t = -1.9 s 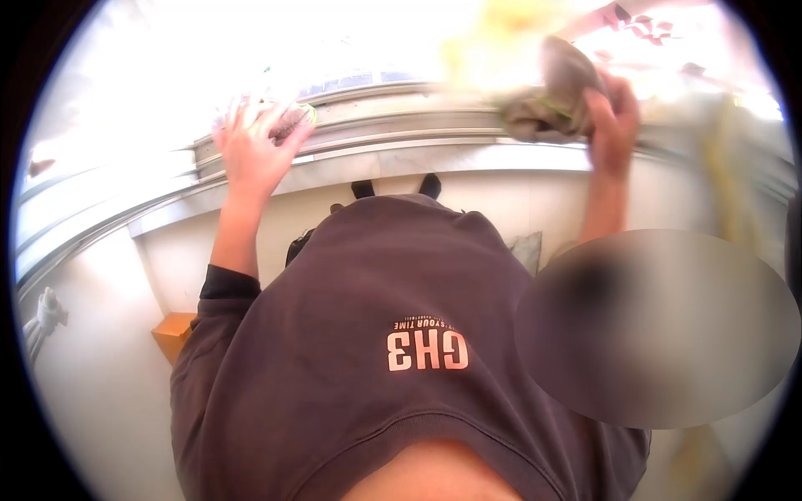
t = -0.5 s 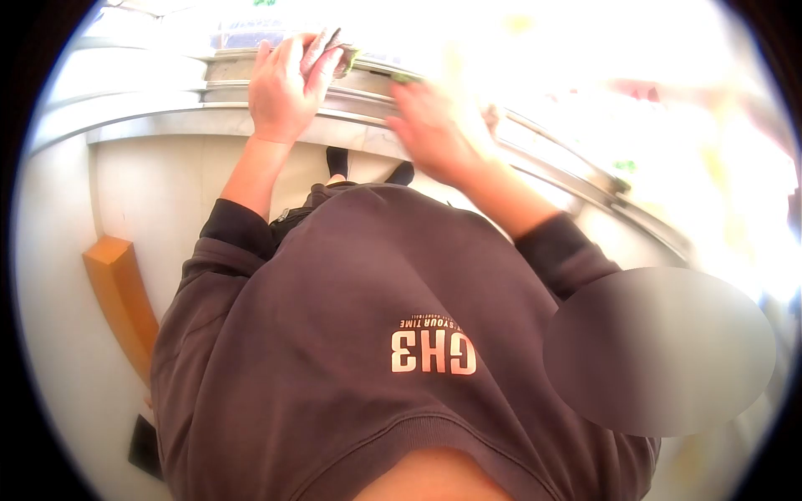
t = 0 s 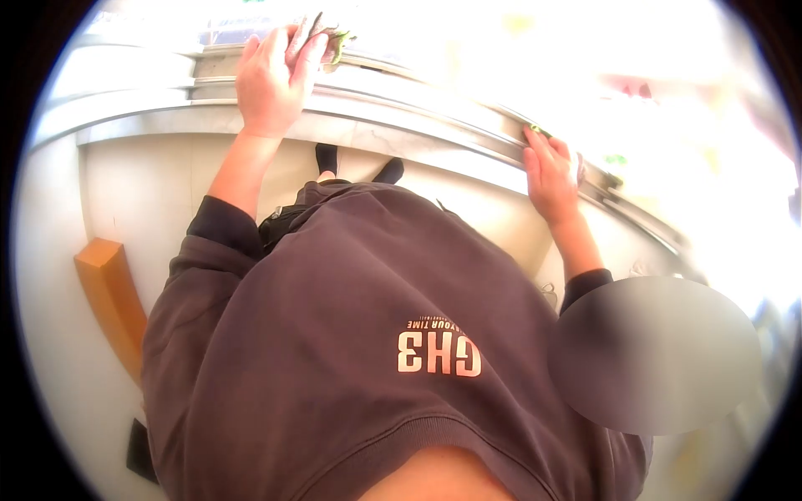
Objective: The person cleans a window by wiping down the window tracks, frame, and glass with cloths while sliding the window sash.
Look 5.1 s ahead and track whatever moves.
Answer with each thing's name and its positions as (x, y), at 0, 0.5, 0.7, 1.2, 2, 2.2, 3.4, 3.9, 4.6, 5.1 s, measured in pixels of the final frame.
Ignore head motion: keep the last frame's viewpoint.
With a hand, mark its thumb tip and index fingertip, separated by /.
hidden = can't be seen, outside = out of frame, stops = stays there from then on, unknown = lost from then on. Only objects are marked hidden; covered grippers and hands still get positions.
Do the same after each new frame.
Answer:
small gray cloth with green trim: (321, 44) (310, 41) (312, 43) (314, 42) (315, 49) (316, 49) (317, 48) (323, 46) (294, 52) (275, 66)
larger gray-brown cloth with green trim: (554, 150) (373, 77) (513, 125) (350, 71) (389, 87) (429, 100) (587, 134) (546, 141) (473, 102) (323, 66)
left hand: (324, 38)/(305, 37) (307, 36)/(294, 37) (310, 37)/(295, 39) (314, 37)/(298, 37) (317, 39)/(296, 36) (316, 40)/(295, 36) (318, 41)/(300, 36) (323, 38)/(304, 37) (295, 46)/(281, 43) (268, 51)/(260, 60)
right hand: (525, 153)/(527, 132) (340, 106)/(348, 87) (486, 137)/(483, 112) (320, 104)/(329, 95) (408, 109)/(407, 77) (449, 104)/(466, 86) (625, 158)/(628, 143) (535, 174)/(536, 143) (474, 133)/(462, 111) (306, 92)/(308, 76)

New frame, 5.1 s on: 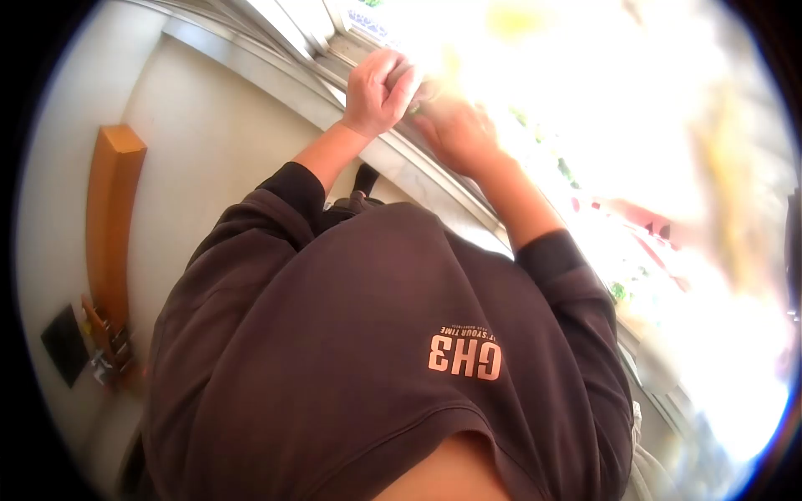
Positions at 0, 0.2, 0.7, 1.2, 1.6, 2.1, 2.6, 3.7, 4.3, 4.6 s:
small gray cloth with green trim: (416, 88) (425, 86) (378, 64) (345, 113) (350, 108) (355, 112) stops
larger gray-brown cloth with green trim: (441, 108) (498, 153) (426, 85) (387, 66) (334, 39) (342, 39) (349, 40) (339, 38) (341, 36) (417, 93)
left hand: (419, 73)/(406, 74) (423, 78)/(411, 77) (356, 37)/(374, 38) (350, 106)/(344, 86) (357, 98)/(346, 72) (358, 109)/(313, 61) (369, 117)/(317, 61) (367, 111)/(334, 70) stops
right hand: (419, 121)/(422, 108) (494, 182)/(490, 161) (408, 109)/(408, 96) (379, 88)/(384, 77) (343, 60)/(340, 51) (361, 61)/(340, 51) (370, 67)/(346, 56) (347, 57)/(340, 42) (357, 62)/(347, 54) (425, 99)/(405, 92)

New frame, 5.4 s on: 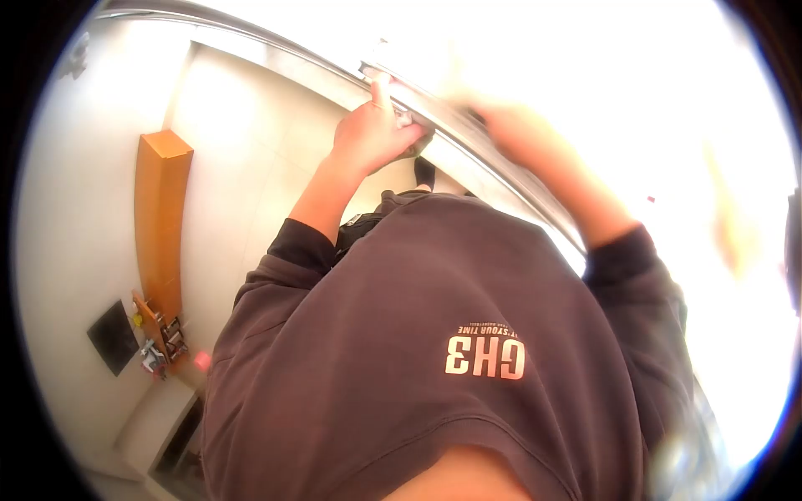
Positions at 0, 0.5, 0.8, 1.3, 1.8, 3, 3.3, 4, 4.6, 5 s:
larger gray-brown cloth with green trim: (466, 100) (393, 51) (384, 46) (408, 59) (474, 95) (386, 44) (417, 64) (391, 53) (395, 52) (426, 72)
right hand: (479, 112)/(458, 97) (396, 72)/(396, 68) (392, 61)/(388, 52) (406, 85)/(417, 71) (454, 115)/(465, 101) (393, 51)/(394, 46) (423, 78)/(406, 72) (403, 72)/(398, 72) (406, 78)/(401, 76) (431, 84)/(435, 80)

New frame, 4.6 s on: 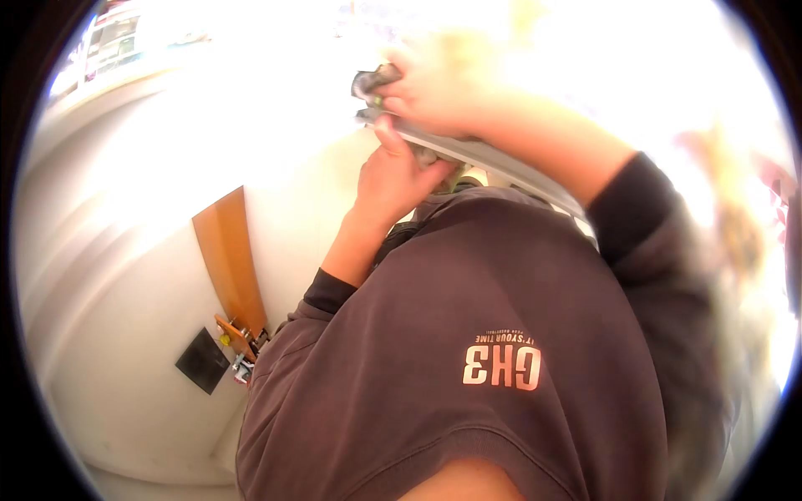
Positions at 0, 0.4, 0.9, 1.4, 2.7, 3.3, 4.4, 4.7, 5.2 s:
small gray cloth with green trim: (437, 165) (427, 167) (435, 165) (421, 167) (416, 165) (416, 160) (453, 184) (485, 209) (466, 204)
larger gray-brown cloth with green trim: (377, 83) (423, 90) (558, 141) (440, 91) (620, 186) (582, 147) (606, 169) (706, 262) (648, 195)
left hand: (456, 161)/(391, 116) (441, 154)/(384, 109) (448, 157)/(390, 112) (442, 147)/(383, 108) (432, 146)/(386, 104) (425, 157)/(386, 106) (469, 178)/(436, 98) (498, 208)/(484, 122) (481, 202)/(471, 124)
right hand: (398, 112)/(397, 104) (431, 105)/(438, 93) (547, 170)/(547, 138) (434, 116)/(446, 79) (613, 201)/(617, 191) (569, 177)/(575, 150) (589, 194)/(602, 178) (686, 260)/(691, 256) (593, 197)/(598, 200)

